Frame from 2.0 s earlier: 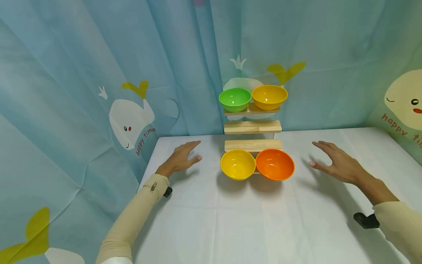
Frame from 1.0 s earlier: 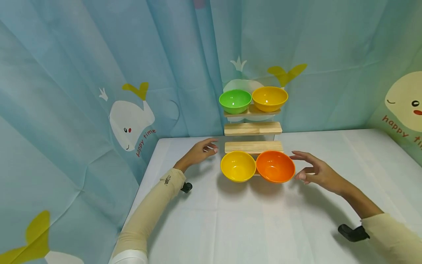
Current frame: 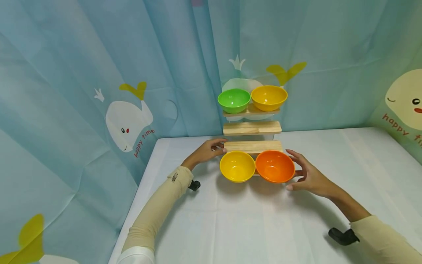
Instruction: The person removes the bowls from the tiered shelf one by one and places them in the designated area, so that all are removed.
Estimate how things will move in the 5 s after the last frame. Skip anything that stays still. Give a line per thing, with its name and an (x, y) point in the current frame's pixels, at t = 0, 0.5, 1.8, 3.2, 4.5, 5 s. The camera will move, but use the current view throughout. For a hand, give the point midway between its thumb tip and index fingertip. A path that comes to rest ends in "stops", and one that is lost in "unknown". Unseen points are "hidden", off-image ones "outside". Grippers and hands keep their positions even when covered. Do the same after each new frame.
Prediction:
orange bowl: (275, 166) (275, 166) (276, 166) (283, 174) (254, 205) (241, 210)
right hand: (294, 168) (291, 167) (289, 167) (298, 175) (269, 201) (256, 205)

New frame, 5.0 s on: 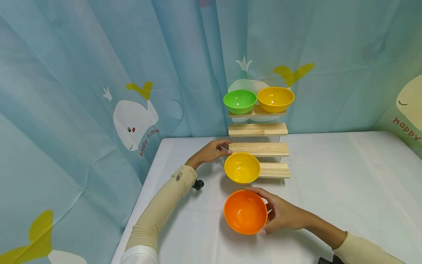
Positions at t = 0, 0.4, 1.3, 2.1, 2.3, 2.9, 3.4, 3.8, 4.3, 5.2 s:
orange bowl: (246, 212) (236, 214) (220, 212) (216, 212) stops
right hand: (261, 208) (251, 211) (234, 209) (229, 208) (229, 209) (229, 211) (231, 210) (238, 210) (260, 210) (280, 179)

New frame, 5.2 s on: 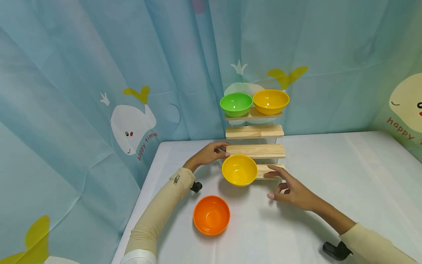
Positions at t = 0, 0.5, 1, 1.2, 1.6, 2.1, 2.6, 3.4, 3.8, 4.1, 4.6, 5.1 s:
yellow bowl: (240, 170) (240, 170) (240, 170) (240, 170) (240, 170) (240, 170) (240, 171) (245, 174) (248, 177) (250, 179) (254, 185) (256, 194)
right hand: (276, 180) (264, 171) (256, 170) (255, 170) (253, 170) (251, 170) (251, 170) (258, 175) (261, 177) (263, 179) (268, 186) (270, 193)

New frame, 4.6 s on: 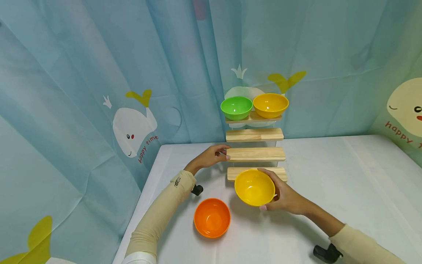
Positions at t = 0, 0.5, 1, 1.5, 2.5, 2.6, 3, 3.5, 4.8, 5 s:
yellow bowl: (255, 188) (256, 196) (258, 203) (257, 209) (253, 217) stops
right hand: (268, 188) (270, 195) (272, 202) (271, 208) (267, 214) (267, 215) (266, 215) (266, 215) (272, 210) (276, 204)

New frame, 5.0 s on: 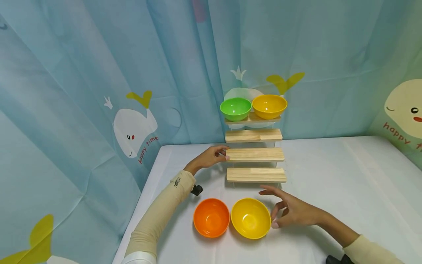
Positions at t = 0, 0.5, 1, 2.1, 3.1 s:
right hand: (275, 204) (287, 176) (292, 148) (296, 103) (284, 102)

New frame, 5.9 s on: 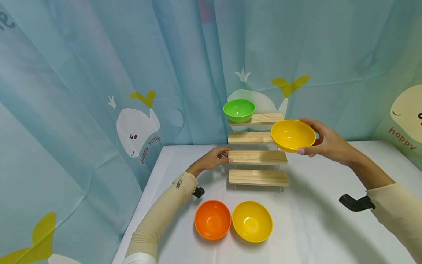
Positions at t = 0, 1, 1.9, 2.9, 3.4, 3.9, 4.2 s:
yellow bowl: (293, 136) (301, 170) (301, 198) (297, 219) (298, 222) stops
right hand: (307, 135) (314, 169) (315, 196) (312, 216) (312, 218) (313, 219) (315, 214)

